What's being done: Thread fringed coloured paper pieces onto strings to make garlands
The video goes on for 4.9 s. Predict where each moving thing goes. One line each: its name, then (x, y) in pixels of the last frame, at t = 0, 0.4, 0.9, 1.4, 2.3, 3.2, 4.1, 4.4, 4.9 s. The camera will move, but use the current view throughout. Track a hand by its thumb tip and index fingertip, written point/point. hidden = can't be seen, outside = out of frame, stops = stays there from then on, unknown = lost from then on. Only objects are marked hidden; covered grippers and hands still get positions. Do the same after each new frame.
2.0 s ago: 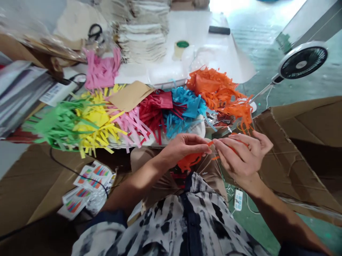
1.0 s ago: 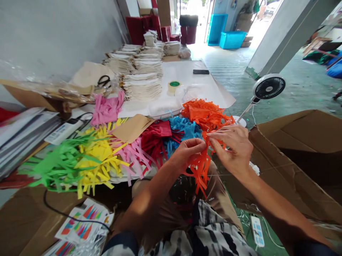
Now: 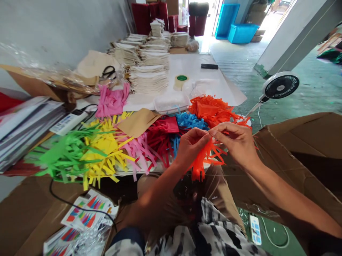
orange fringed paper tassel: (204, 154) (194, 150) (186, 144) (188, 149) (204, 153) (204, 154) (212, 162) (215, 177) (250, 127)
left hand: (214, 135)/(208, 139) (203, 129)/(202, 134) (188, 121)/(188, 129) (191, 125)/(191, 130) (217, 139)/(215, 141) (219, 143)/(217, 144) (227, 153)/(222, 161) (234, 159)/(229, 167) (229, 164)/(231, 166)
right hand: (210, 132)/(211, 135) (202, 121)/(202, 125) (173, 104)/(176, 99) (175, 103)/(177, 99) (225, 137)/(227, 133) (218, 141)/(220, 139) (230, 147)/(230, 152) (233, 155)/(228, 154) (257, 105)/(247, 102)

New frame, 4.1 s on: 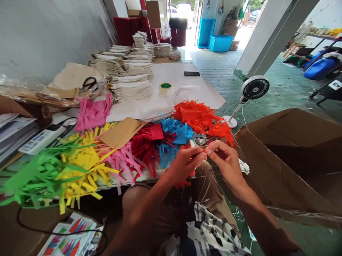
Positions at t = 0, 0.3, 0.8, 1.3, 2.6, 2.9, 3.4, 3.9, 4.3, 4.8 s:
orange fringed paper tassel: (191, 165) (195, 179) (227, 128) (219, 133) stops
single blue fringed paper sheet: hidden hidden hidden hidden (173, 133) (170, 131) (170, 132) (177, 126) (193, 127) (195, 122)
left hand: (206, 154)/(203, 163) (212, 160)/(210, 167) (211, 165)/(213, 167) (169, 139)/(170, 141) (159, 133)/(160, 128) (157, 133)/(157, 125) (156, 128)/(157, 124) (160, 130)/(161, 126) (160, 127)/(166, 122) (154, 117)/(158, 110)
right hand: (208, 149)/(209, 154) (211, 156)/(208, 156) (230, 108)/(222, 105) (189, 152)/(185, 153) (181, 126)/(182, 126) (177, 121)/(177, 121) (174, 122)/(177, 121) (186, 116)/(189, 114) (207, 119)/(209, 118) (205, 114)/(207, 114)

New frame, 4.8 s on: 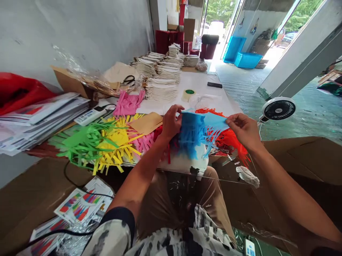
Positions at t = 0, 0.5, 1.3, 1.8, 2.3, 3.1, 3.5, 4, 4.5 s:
single blue fringed paper sheet: (215, 126) (215, 126) (220, 132) (225, 131) (224, 142) (221, 166) (225, 172) (228, 174) (231, 193)
stack of blue fringed paper: (192, 130) (194, 127) (189, 119) (182, 114) (192, 123) (195, 134) stops
left hand: (180, 115)/(184, 110) (185, 110)/(185, 111) (175, 95)/(170, 99) (162, 90)/(161, 97) (184, 105)/(181, 107) (225, 155)/(221, 151) (228, 159)/(217, 145) (234, 166)/(225, 165) (231, 184)/(221, 178)
right hand: (225, 121)/(227, 121) (225, 122)/(225, 123) (231, 133)/(231, 133) (240, 133)/(242, 133) unknown

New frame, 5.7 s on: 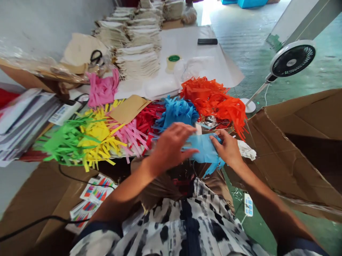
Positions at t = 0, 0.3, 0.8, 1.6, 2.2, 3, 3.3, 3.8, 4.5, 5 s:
left hand: (200, 152)/(196, 132) (206, 158)/(210, 150) (179, 154)/(189, 149) (195, 145)/(192, 146) (192, 143)/(189, 146) (209, 166)/(210, 147) (207, 164)/(210, 148) (188, 149)/(185, 149) (194, 156)/(196, 154) (189, 155)/(193, 155)
right hand: (211, 137)/(213, 138) (214, 146)/(217, 134) (217, 156)/(210, 150) (213, 144)/(216, 147) (211, 141)/(217, 146) (219, 137)/(221, 136) (218, 155)/(210, 149) (216, 155)/(213, 150) (211, 155)/(208, 152) (241, 155)/(234, 146)

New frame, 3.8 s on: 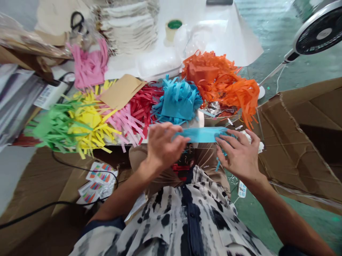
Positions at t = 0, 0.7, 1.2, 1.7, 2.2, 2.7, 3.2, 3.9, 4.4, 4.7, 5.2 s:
single blue fringed paper sheet: (202, 134) (203, 140) (204, 141) (203, 141) (199, 140) (198, 138) (200, 138) (205, 139) (205, 142) (200, 142) (200, 142)
left hand: (188, 140)/(185, 140) (195, 147)/(197, 145) (189, 146)/(194, 145) (190, 146)/(194, 145) (191, 146)/(193, 144) (188, 136)/(183, 138) (189, 135)/(183, 136) (190, 149)/(202, 136) (200, 152)/(204, 145) (193, 149)/(196, 144) (190, 143)/(187, 142)
right hand: (219, 146)/(216, 141) (214, 146)/(211, 143) (248, 149)/(241, 138) (220, 150)/(217, 148) (207, 147)/(204, 145) (208, 136)/(214, 140) (210, 137)/(211, 131) (215, 150)/(204, 141) (215, 154)/(210, 145) (211, 149)/(207, 147) (212, 144)/(213, 144)

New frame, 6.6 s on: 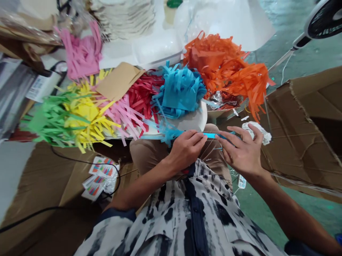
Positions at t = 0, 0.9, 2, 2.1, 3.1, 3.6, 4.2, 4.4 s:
single blue fringed paper sheet: (210, 136) (204, 138) (210, 138) (210, 138) (201, 140) (192, 158) (187, 159) (185, 167)
left hand: (204, 143)/(209, 139) (197, 138)/(195, 138) (198, 139)/(205, 137) (198, 141)/(205, 138) (198, 146)/(201, 141) (189, 149)/(196, 146) (178, 157)/(189, 149) (171, 167)/(179, 163)
right hand: (222, 143)/(213, 139) (214, 139)/(213, 140) (218, 136)/(224, 134) (218, 138)/(219, 132) (206, 141)/(202, 140) (200, 158)/(195, 153) (188, 166)/(190, 167) (197, 170)/(197, 175)

